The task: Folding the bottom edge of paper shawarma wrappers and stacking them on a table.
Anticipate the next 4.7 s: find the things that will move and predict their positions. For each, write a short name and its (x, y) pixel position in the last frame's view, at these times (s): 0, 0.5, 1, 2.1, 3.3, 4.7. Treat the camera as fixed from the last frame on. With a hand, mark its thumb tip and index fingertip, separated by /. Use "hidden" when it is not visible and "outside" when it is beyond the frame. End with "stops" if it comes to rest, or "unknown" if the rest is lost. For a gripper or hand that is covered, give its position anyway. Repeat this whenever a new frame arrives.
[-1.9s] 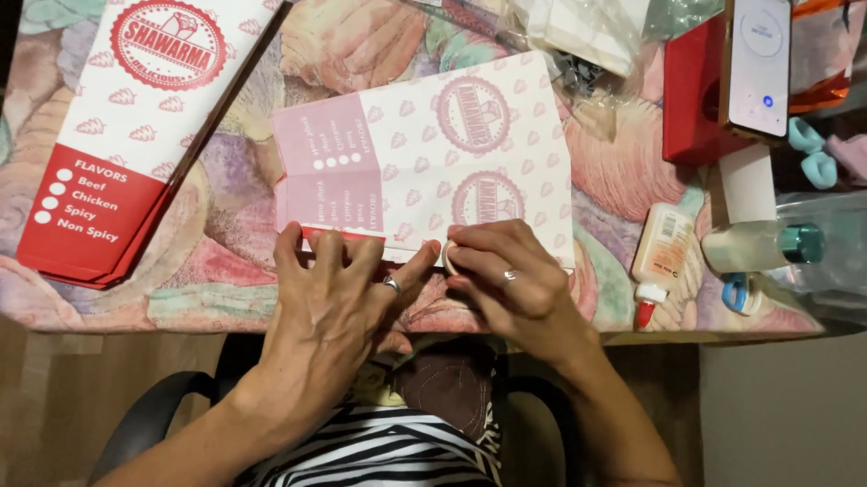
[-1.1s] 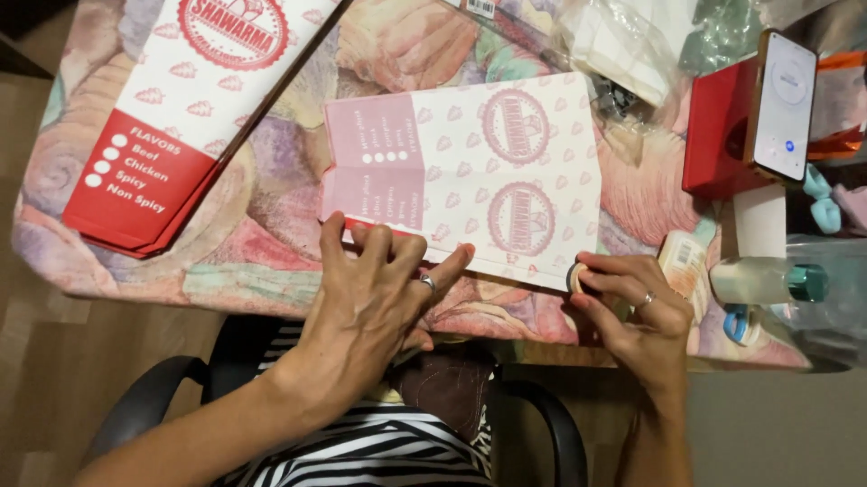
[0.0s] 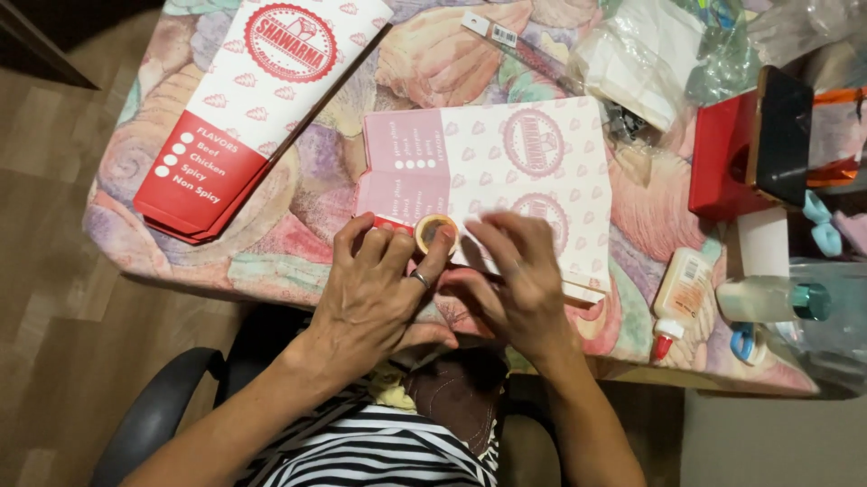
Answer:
small roll of tape: (435, 234) (453, 238) (471, 237) (319, 191) stops
left hand: (463, 346)/(447, 228) (470, 250)/(462, 239) (486, 248)/(477, 238) (429, 265)/(425, 255) (462, 285)/(445, 208) (415, 205)/(408, 212)
right hand: (447, 273)/(476, 222) (481, 268)/(484, 252) (479, 267)/(483, 255) (485, 248)/(485, 252) (517, 97)/(514, 93) (485, 228)/(485, 230)

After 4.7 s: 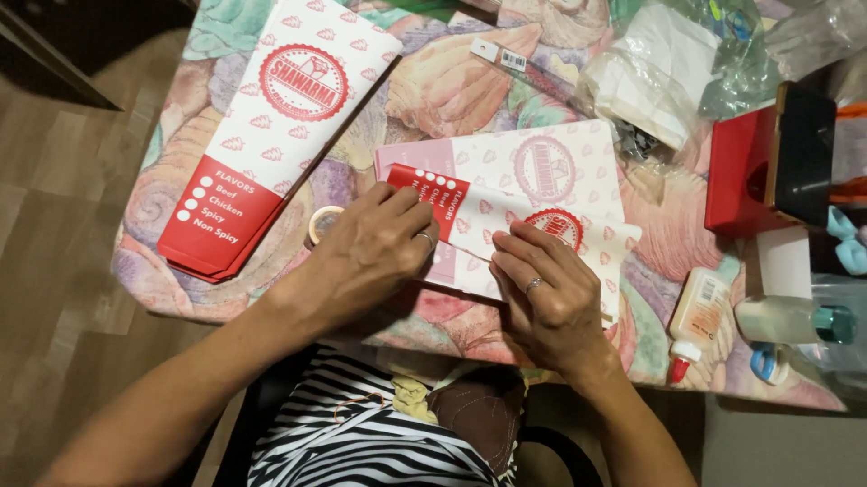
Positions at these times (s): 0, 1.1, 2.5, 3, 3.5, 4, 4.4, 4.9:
small roll of tape: (327, 225) (327, 225) (327, 225) (349, 199) (373, 173) (584, 217) (609, 224) (639, 232)
red and white shawarma wrapper: (499, 223) (516, 235) (488, 235) (472, 224) (498, 234) (494, 234) stops
left hand: (422, 236)/(415, 243) (414, 231)/(421, 241) (499, 382)/(495, 262) (495, 380)/(475, 288) (494, 374)/(498, 269) (496, 369)/(498, 261) (492, 367)/(497, 261) (492, 362)/(497, 260)
right hand: (491, 261)/(492, 262) (567, 292)/(571, 290) (507, 291)/(499, 249) (455, 239)/(425, 203) (382, 182)/(361, 160) (584, 238)/(578, 205) (444, 207)/(421, 179) (475, 211)/(459, 186)

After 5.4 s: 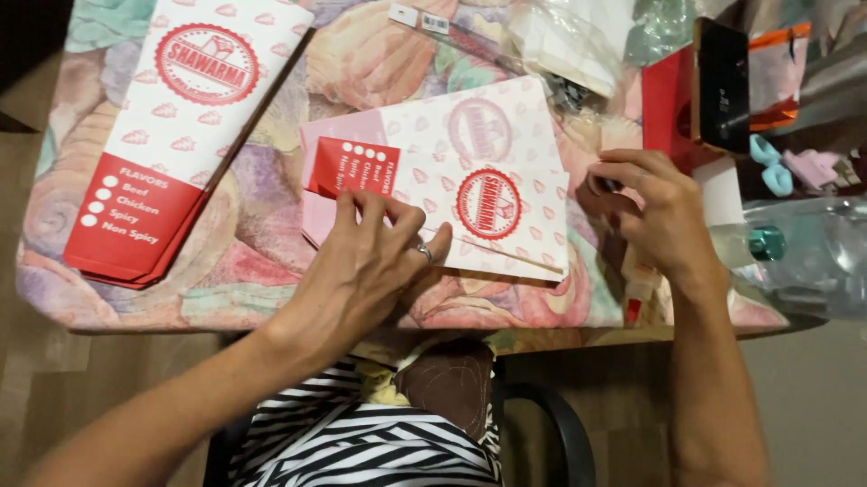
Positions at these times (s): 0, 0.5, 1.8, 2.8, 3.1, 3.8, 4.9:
small roll of tape: (604, 180) (605, 241) (589, 212) stops
red and white shawarma wrapper: (440, 200) (443, 204) (174, 109) (167, 133) stops
red and white shawarma wrapper: (433, 135) (433, 135) (433, 135) (436, 179) stops
left hand: (409, 261)/(442, 220) (388, 218)/(414, 232) (186, 206)/(123, 169) (346, 260)/(320, 182) (345, 255)/(318, 206) (344, 253)/(319, 206) (351, 242)/(321, 207)
right hand: (607, 194)/(593, 172) (601, 250)/(592, 226) (498, 272)/(503, 250) (521, 293)/(551, 231) (460, 271)/(469, 251) (461, 266)/(465, 250) (462, 257)/(469, 249)

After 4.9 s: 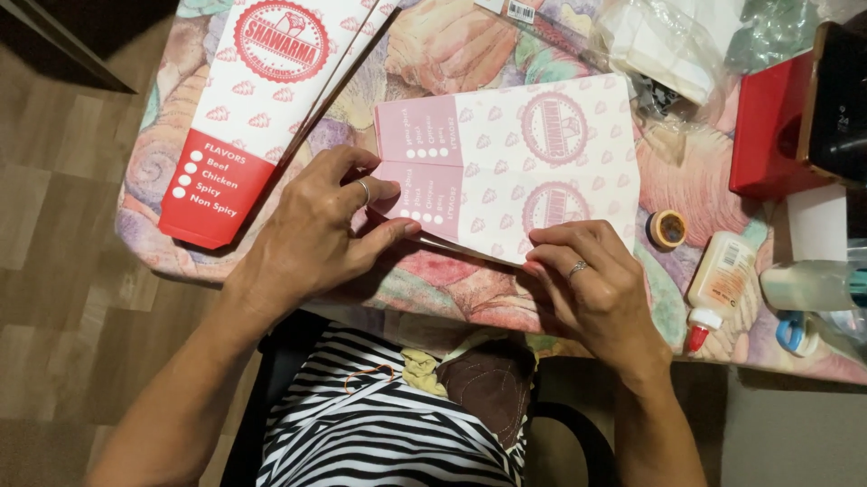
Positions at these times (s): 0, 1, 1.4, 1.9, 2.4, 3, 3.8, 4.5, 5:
left hand: (415, 228)/(390, 189) (412, 222)/(394, 190) (410, 227)/(391, 189) (409, 224)/(392, 186) (403, 235)/(387, 188) (403, 231)/(394, 213) (405, 212)/(383, 213) (431, 243)/(436, 228) (425, 265)/(445, 227)
right hand: (526, 257)/(535, 250) (472, 254)/(487, 238) (478, 251)/(487, 235) (483, 244)/(491, 234) (460, 243)/(470, 235) (464, 237)/(471, 235) (474, 231)/(479, 232) (472, 240)/(480, 233) (525, 254)/(537, 249)

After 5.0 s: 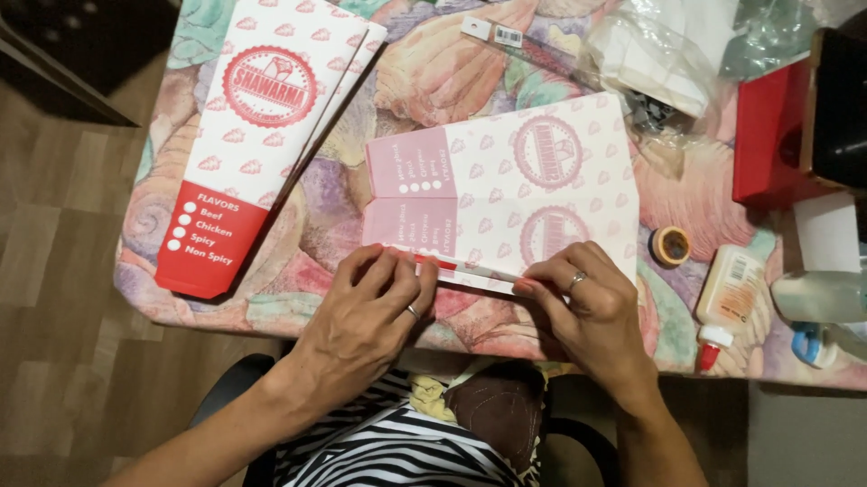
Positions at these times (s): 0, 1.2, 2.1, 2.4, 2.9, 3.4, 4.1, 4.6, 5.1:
small roll of tape: (671, 245) (671, 245) (671, 245) (671, 245) (673, 235) (632, 305) (541, 290) (522, 286) (522, 281)
left hand: (415, 299)/(432, 260) (470, 380)/(518, 273) (485, 375)/(515, 274) (487, 373)/(514, 271) (480, 374)/(505, 268) (479, 370)/(508, 272) (474, 369)/(504, 270) (487, 365)/(441, 263) (484, 366)/(447, 247)
right hand: (517, 280)/(529, 275) (562, 288)/(570, 282) (585, 287)/(597, 287) (608, 291)/(621, 279) (657, 243)/(680, 232) (621, 323)/(638, 302) (540, 306)/(545, 286) (521, 309)/(523, 285) (517, 307)/(527, 257)

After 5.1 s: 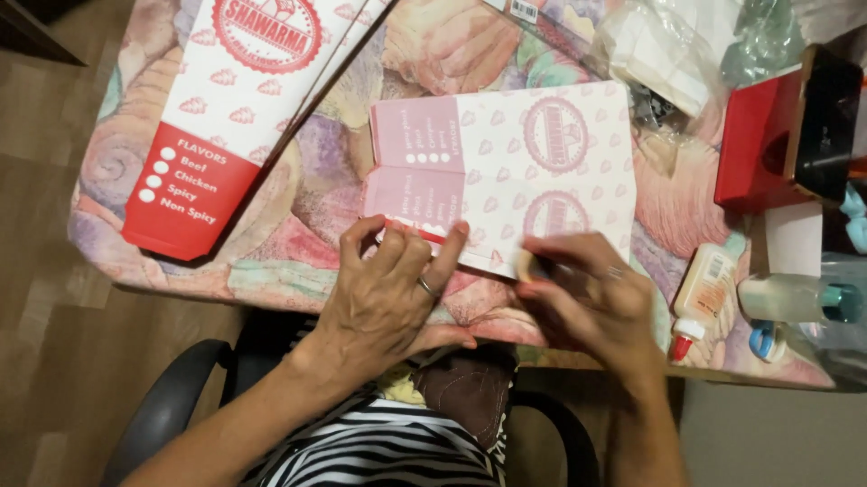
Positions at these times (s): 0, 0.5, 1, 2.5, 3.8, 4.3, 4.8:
small roll of tape: (528, 265) (485, 261) (442, 241) (318, 197) stops
red and white shawarma wrapper: (504, 183) (499, 183) (498, 188) (508, 182) (508, 191) (513, 201) (509, 209)
left hand: (482, 348)/(461, 225) (480, 349)/(453, 235) (426, 266)/(452, 236) (460, 291)/(456, 268) (485, 299)/(481, 238) (485, 296)/(476, 245) (481, 282)/(472, 250)
right hand: (522, 291)/(538, 242) (481, 287)/(501, 234) (492, 280)/(497, 256) (499, 272)/(499, 255) (505, 97)/(506, 91) (504, 246)/(517, 233) (501, 246)/(500, 239)

